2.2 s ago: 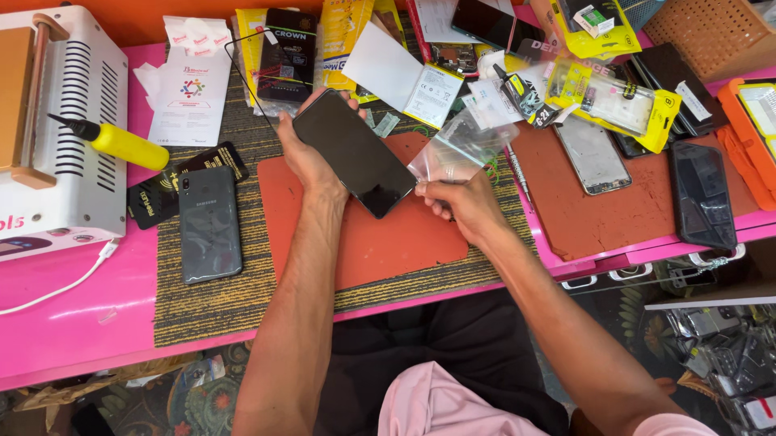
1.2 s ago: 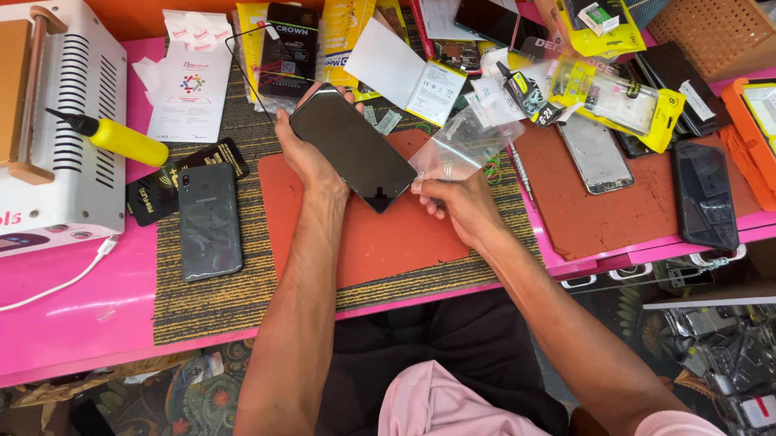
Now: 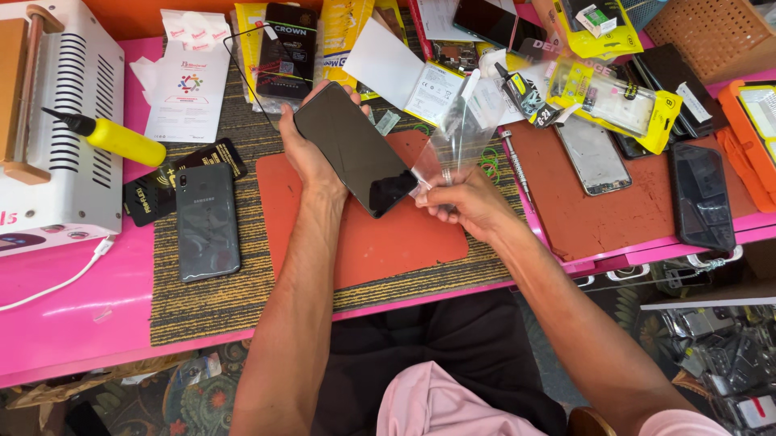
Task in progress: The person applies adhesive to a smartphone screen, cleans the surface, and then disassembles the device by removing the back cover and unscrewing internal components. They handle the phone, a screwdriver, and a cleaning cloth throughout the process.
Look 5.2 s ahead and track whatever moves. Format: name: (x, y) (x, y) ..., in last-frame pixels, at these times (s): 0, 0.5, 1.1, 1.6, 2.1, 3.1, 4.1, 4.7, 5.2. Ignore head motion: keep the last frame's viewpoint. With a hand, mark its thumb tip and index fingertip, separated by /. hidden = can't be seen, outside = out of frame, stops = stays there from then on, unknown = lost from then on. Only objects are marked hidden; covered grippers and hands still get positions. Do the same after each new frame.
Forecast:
phone display panel: (354, 149) (354, 144) (354, 146) (353, 145) (351, 145) (351, 147) (390, 113) (385, 120) hidden
phone chassis with orange flex cable: (354, 149) (354, 144) (354, 146) (353, 145) (351, 145) (351, 147) (390, 113) (385, 120) (365, 115)
clear plastic film: (456, 133) (454, 140) (455, 132) (453, 137) (456, 141) (428, 162) (349, 35) (437, 117) (490, 157)
left hand: (285, 108)/(328, 81) (279, 111)/(319, 80) (279, 114)/(316, 84) (278, 112)/(318, 82) (279, 112)/(320, 83) (268, 131)/(301, 89) (416, 159)/(347, 107) (409, 162)/(353, 114) (341, 128)/(387, 102)
right hand: (425, 198)/(423, 198) (426, 181)/(423, 182) (422, 184)/(420, 188) (412, 191)/(412, 194) (406, 198)/(408, 201) (399, 209)/(399, 201) (422, 108)/(417, 58) (436, 138)/(455, 49) (493, 112)/(510, 84)

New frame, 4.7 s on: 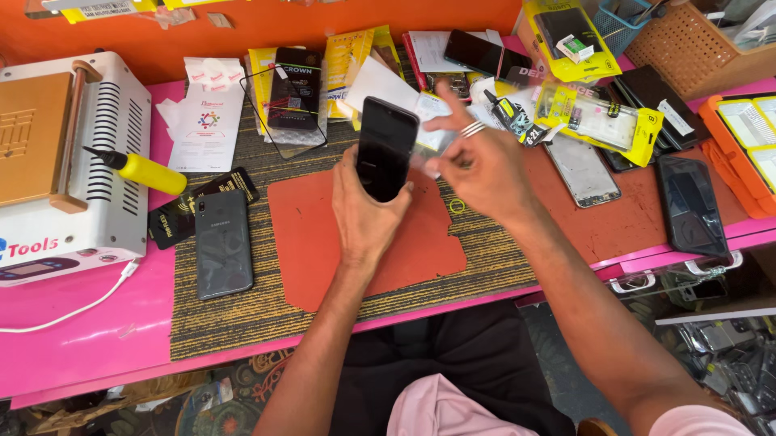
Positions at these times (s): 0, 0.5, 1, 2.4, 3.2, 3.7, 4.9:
phone display panel: (386, 148) hidden hidden hidden (356, 152) stops
phone chassis with orange flex cable: (386, 148) (367, 144) (384, 166) (367, 158) (371, 153) (368, 156) (386, 142)
clear plastic film: (427, 143) (475, 179) stops
left hand: (409, 185)/(357, 144) (345, 156)/(387, 132) (365, 182)/(397, 148) (362, 173)/(370, 135) (359, 166)/(356, 139) stops
right hand: (432, 162)/(443, 84) (484, 137)/(497, 112) (386, 146)/(385, 132) (400, 185)/(411, 148) (390, 204)/(410, 147) (390, 209)/(408, 150) (402, 195)/(417, 148)

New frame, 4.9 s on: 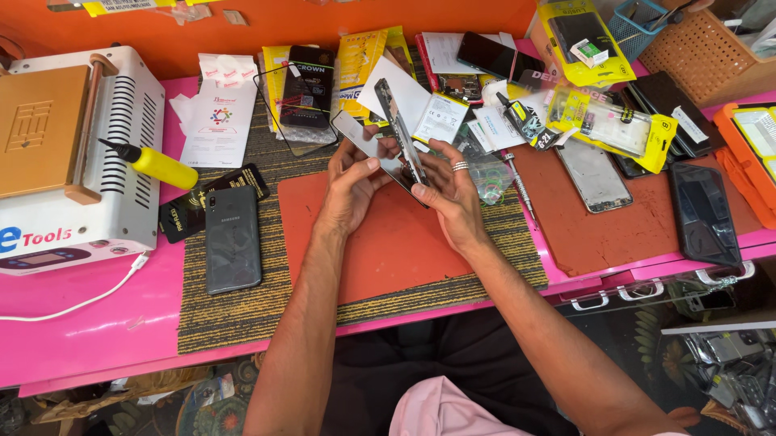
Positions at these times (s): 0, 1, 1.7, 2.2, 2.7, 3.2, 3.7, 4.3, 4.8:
phone display panel: (370, 148) (382, 156) (385, 156) (381, 154) (372, 150) (372, 150) (378, 150) (377, 147) (372, 142)
phone chassis with orange flex cable: (401, 136) (445, 119) (468, 115) (474, 121) (473, 126) (482, 130) (502, 128) (512, 141) (507, 139)
left hand: (373, 162)/(373, 130) (375, 163)/(374, 129) (376, 165)/(370, 128) (374, 164)/(366, 126) (363, 161)/(356, 117) (361, 162)/(356, 117) (365, 164)/(361, 121) (364, 158)/(352, 120) (359, 156)/(345, 115)
right hand: (417, 189)/(432, 142) (439, 174)/(459, 132) (452, 170)/(475, 128) (454, 171)/(479, 126) (446, 175)/(472, 128) (450, 173)/(477, 130) (464, 168)/(488, 130) (470, 167)/(492, 133) (463, 168)/(487, 134)

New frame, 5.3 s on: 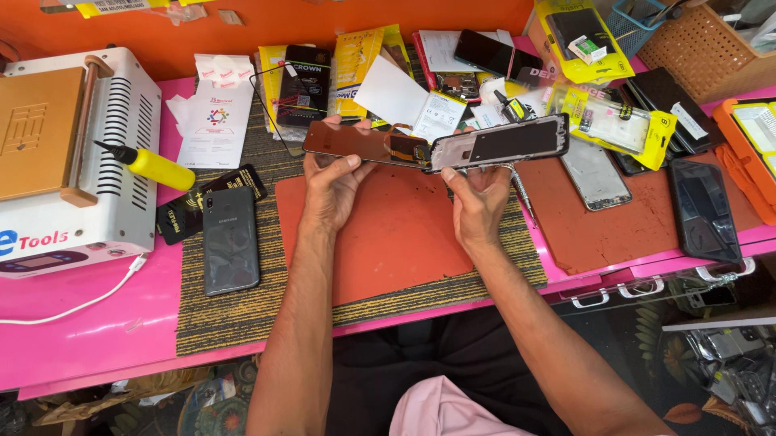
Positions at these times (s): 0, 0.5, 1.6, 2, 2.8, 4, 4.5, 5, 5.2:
phone display panel: (366, 144) (334, 141) (376, 164) (375, 155) (347, 174) (494, 147) (412, 144) stops
phone chassis with orange flex cable: (500, 143) (506, 160) (462, 158) (474, 155) (404, 206) (389, 197) (374, 195) (365, 196) (365, 195)
left hand: (354, 160)/(337, 117) (307, 144)/(314, 113) (376, 197)/(358, 142) (381, 178)/(346, 120) (330, 163)/(337, 142) (390, 215)/(385, 190) (365, 172)/(379, 163) (314, 186)/(315, 175) (314, 190)/(316, 179)
right hand: (449, 174)/(486, 139) (456, 174)/(498, 128) (442, 193)/(436, 142) (459, 183)/(458, 170) (415, 197)/(414, 157) (487, 150)/(494, 110) (402, 177)/(396, 122) (394, 168)/(396, 120) (395, 172)/(398, 124)

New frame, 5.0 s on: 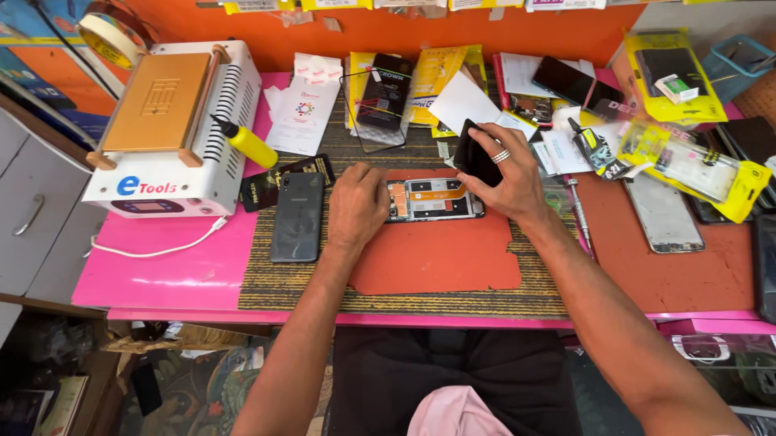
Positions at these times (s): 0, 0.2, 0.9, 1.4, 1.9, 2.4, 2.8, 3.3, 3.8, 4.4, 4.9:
phone display panel: (479, 155) (478, 157) (477, 162) (476, 162) (479, 164) (474, 167) (572, 141) (611, 124) (616, 126) stops
phone chassis with orange flex cable: (424, 200) (424, 199) (422, 198) (423, 196) (427, 196) (427, 196) (452, 189) (486, 195) stops
white phone battery with yellow edges: (517, 126) (517, 126) (517, 126) (517, 126) (517, 126) (517, 126) (517, 126) (523, 123) (555, 116) (498, 116) (457, 163)
left hand: (381, 182)/(384, 172) (380, 186)/(383, 176) (384, 189)/(385, 180) (385, 190)/(386, 181) (387, 188)/(388, 181) (388, 187)/(389, 182) (452, 162)/(452, 152) (523, 144)/(489, 109) (538, 123)/(515, 96) (478, 117)/(460, 83) (418, 153)/(403, 136)
right hand: (459, 177)/(471, 130) (460, 180)/(472, 134) (457, 187)/(467, 142) (459, 187)/(478, 134) (461, 190)/(482, 134) (458, 193)/(479, 137) (554, 149)/(598, 113) (591, 138)/(631, 111) (597, 139)/(633, 112) (594, 142)/(639, 113) (594, 145)/(636, 115)

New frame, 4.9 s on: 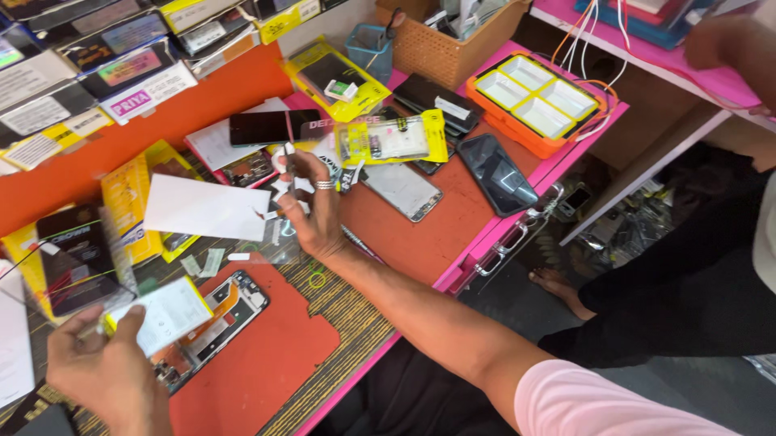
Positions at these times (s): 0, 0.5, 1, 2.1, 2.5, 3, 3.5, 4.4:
phone display panel: (291, 173) (275, 188) (289, 164) (282, 166) (282, 168) (285, 169) (286, 167) (267, 197)
white phone battery with yellow edges: (158, 316) (181, 336) (193, 327) (201, 324) (208, 316) (225, 308) (228, 307) (225, 315)
left hand: (141, 310)/(108, 308) (167, 324)/(144, 317) (182, 299)/(179, 291) (242, 351)/(215, 276) (248, 330)/(203, 277) (280, 319)/(223, 284) (266, 321)/(214, 284) (258, 327)/(224, 302)
right hand: (283, 199)/(298, 153) (271, 202)/(284, 156) (288, 183)/(298, 143) (282, 189)/(291, 148) (280, 191)/(290, 149) (282, 190)/(293, 149) (283, 189)/(293, 147) (266, 215)/(272, 166)

